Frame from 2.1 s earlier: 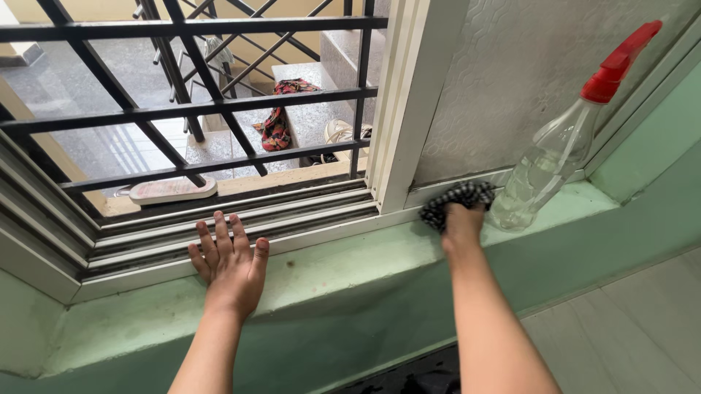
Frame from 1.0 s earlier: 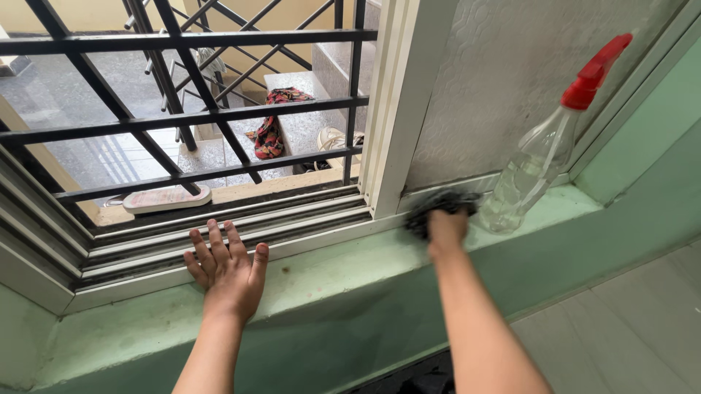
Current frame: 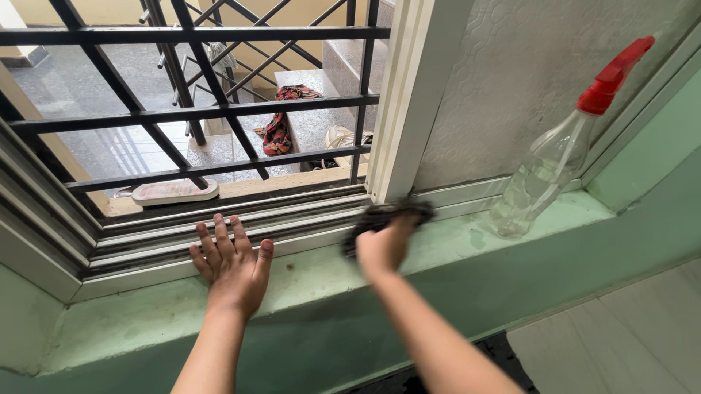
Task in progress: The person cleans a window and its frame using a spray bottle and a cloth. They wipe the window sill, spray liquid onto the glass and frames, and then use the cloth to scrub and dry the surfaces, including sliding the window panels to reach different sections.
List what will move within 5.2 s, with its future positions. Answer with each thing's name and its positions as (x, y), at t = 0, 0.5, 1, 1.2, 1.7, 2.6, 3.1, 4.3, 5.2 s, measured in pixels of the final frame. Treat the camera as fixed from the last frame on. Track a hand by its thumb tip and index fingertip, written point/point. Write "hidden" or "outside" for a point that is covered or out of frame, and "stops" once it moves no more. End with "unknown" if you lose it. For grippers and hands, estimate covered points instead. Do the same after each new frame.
black and white checkered cloth: (386, 224) (438, 203) (386, 194) (399, 168) (395, 190) (381, 224) (341, 242) (432, 230) (367, 236)
right hand: (375, 232)/(412, 205) (426, 209)/(466, 187) (374, 208)/(378, 174) (397, 180)/(394, 153) (398, 201)/(394, 176) (372, 235)/(375, 230) (348, 250)/(364, 222) (427, 225)/(423, 220) (382, 244)/(374, 232)

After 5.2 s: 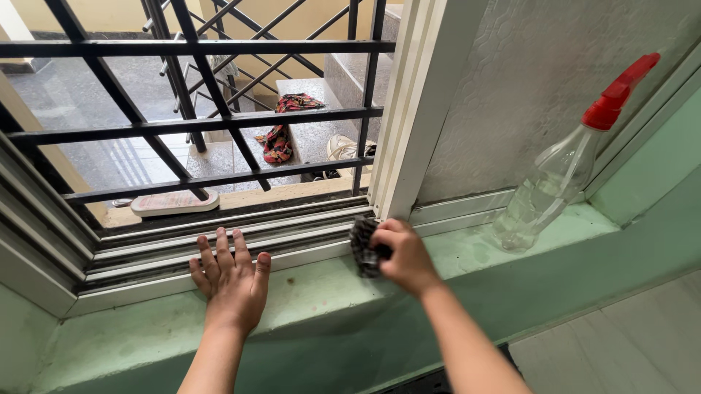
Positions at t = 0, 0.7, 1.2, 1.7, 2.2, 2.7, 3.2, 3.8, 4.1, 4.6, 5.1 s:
black and white checkered cloth: (370, 247) (394, 244) (463, 227) (344, 243) (277, 259) (317, 256) (179, 296) (151, 313) (271, 300) (345, 263) (189, 292)
left hand: (265, 255)/(235, 231) (265, 256)/(234, 233) (264, 255)/(233, 232) (266, 255)/(235, 232) (256, 254)/(231, 230) (257, 251)/(230, 228) (246, 204)/(230, 186) (236, 206)/(216, 194) (269, 215)/(247, 192) (242, 213)/(225, 199) (225, 203)/(217, 188)
right hand: (385, 256)/(378, 243) (395, 251)/(390, 234) (459, 231)/(472, 215) (349, 257)/(351, 239) (268, 267)/(260, 256) (330, 260)/(314, 247) (206, 300)/(182, 283) (167, 316)/(147, 309) (274, 292)/(247, 280) (355, 264)/(336, 246) (201, 294)/(182, 275)

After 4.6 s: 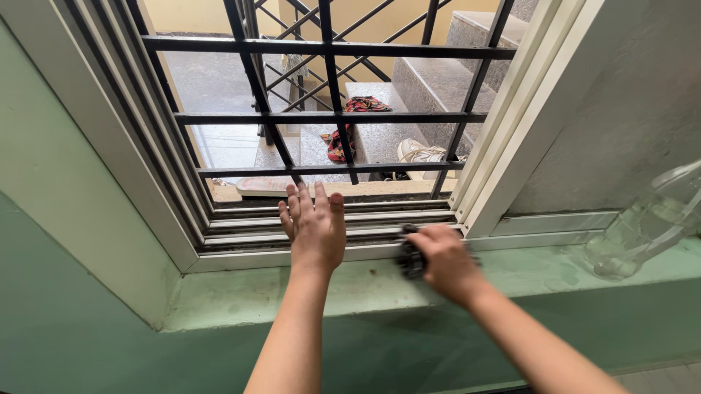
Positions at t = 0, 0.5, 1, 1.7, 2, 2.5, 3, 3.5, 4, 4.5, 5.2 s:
black and white checkered cloth: (418, 253) (279, 261) (428, 246) (214, 265) (333, 263) (450, 246) (420, 240) (388, 240) (376, 241) (398, 269) (389, 251)
left hand: (338, 194)/(315, 182) (328, 183)/(311, 171) (321, 183)/(305, 175) (306, 172)/(302, 169) (324, 184)/(313, 180) (377, 204)/(362, 200) (402, 216)/(398, 217) (352, 214)/(357, 209) (354, 226)/(355, 216) (352, 261)/(364, 253) (340, 256)/(345, 243)
right hand: (427, 255)/(410, 236) (288, 264)/(274, 245) (438, 251)/(424, 235) (225, 260)/(220, 251) (332, 258)/(317, 247) (458, 237)/(445, 212) (441, 218)/(420, 212) (425, 230)/(411, 215) (420, 229)/(411, 224) (434, 240)/(427, 237) (421, 260)/(406, 243)

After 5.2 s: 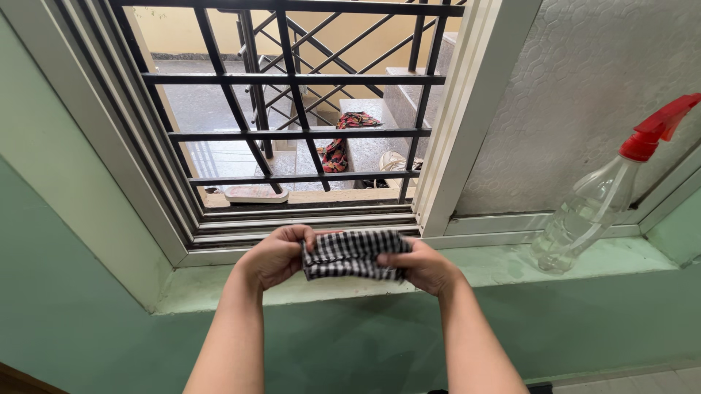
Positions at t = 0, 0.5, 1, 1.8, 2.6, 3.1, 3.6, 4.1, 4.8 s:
black and white checkered cloth: (354, 254) (366, 250) (372, 276) (461, 254) (413, 236) (280, 240) (388, 239) (224, 235) (368, 225)
left hand: (312, 257)/(315, 245) (334, 247)/(334, 215) (340, 232)/(339, 212) (332, 227)/(332, 221) (272, 231)/(271, 225) (238, 234)/(230, 225) (224, 238)/(205, 233) (210, 246)/(189, 237) (223, 240)/(198, 230)
right hand: (380, 262)/(372, 248) (423, 214)/(379, 230) (370, 258)/(362, 247) (438, 264)/(446, 254) (409, 249)/(401, 247) (271, 269)/(254, 254) (403, 246)/(387, 236) (220, 252)/(215, 229) (387, 234)/(359, 224)

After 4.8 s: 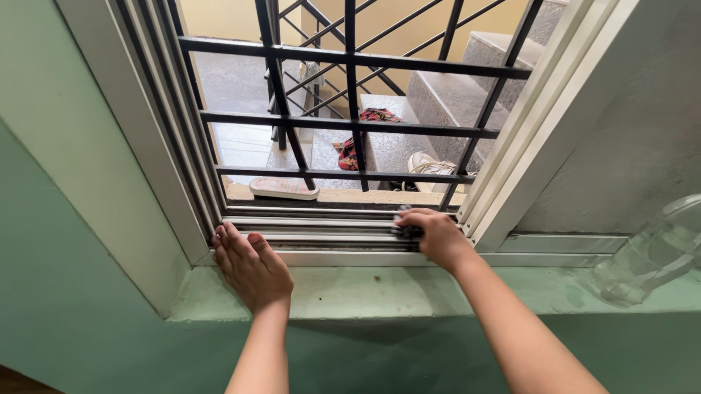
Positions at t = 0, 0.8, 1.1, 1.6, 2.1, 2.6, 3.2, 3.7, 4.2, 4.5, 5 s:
black and white checkered cloth: (409, 224) (334, 224) (436, 222) (411, 251) (532, 254) (504, 271) (501, 263) (542, 259) (545, 270) stops
clear spray bottle with red trigger: (659, 246) (659, 246) (659, 246) (659, 246) (659, 246) (659, 246) (659, 246) (659, 246) (659, 246) outside outside
left hand: (255, 235)/(224, 221) (265, 234)/(233, 221) (264, 236)/(232, 224) (358, 252)/(336, 218) (369, 259)/(355, 220) (368, 260)/(355, 223) (368, 260)/(353, 224) (368, 258)/(352, 224) (367, 257)/(353, 224) (367, 258)/(352, 225) (505, 294)/(501, 248)
right hand: (429, 235)/(398, 222) (354, 240)/(326, 226) (425, 237)/(418, 222) (425, 280)/(398, 267) (526, 278)/(520, 255) (486, 273)/(491, 265) (481, 271)/(490, 264) (518, 267)/(545, 248) (662, 182)/outside outside outside

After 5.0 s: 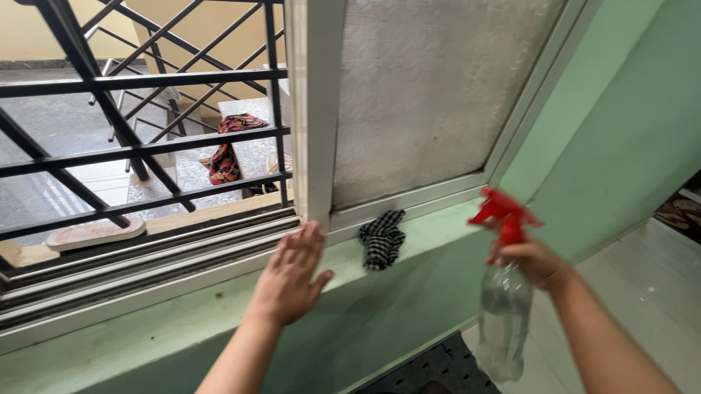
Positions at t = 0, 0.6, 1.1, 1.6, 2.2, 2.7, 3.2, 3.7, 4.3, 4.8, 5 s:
black and white checkered cloth: (381, 239) (381, 239) (381, 239) (381, 239) (381, 239) (381, 239) (415, 218) (491, 194) (434, 205) (479, 191) (450, 204)
clear spray bottle with red trigger: (507, 287) (479, 295) (485, 297) (395, 222) (180, 218) (280, 239) stops
left hand: (331, 271)/(318, 229) (395, 268)/(385, 234) (403, 273)/(391, 235) (417, 263)/(370, 200) (229, 233)/(149, 206) (324, 245)/(318, 207) (351, 258)/(350, 226) (354, 254)/(352, 225) (352, 256)/(349, 226) (353, 253)/(350, 223) (347, 255)/(346, 224)
right hand: (505, 257)/(488, 203) (469, 275)/(455, 235) (474, 281)/(453, 228) (365, 205)/(365, 136) (136, 196)/(168, 178) (342, 216)/(358, 192) (401, 221)/(421, 203) (495, 186)/(497, 182) (427, 204)/(445, 197) (480, 185)/(490, 182) (449, 202)/(459, 194)

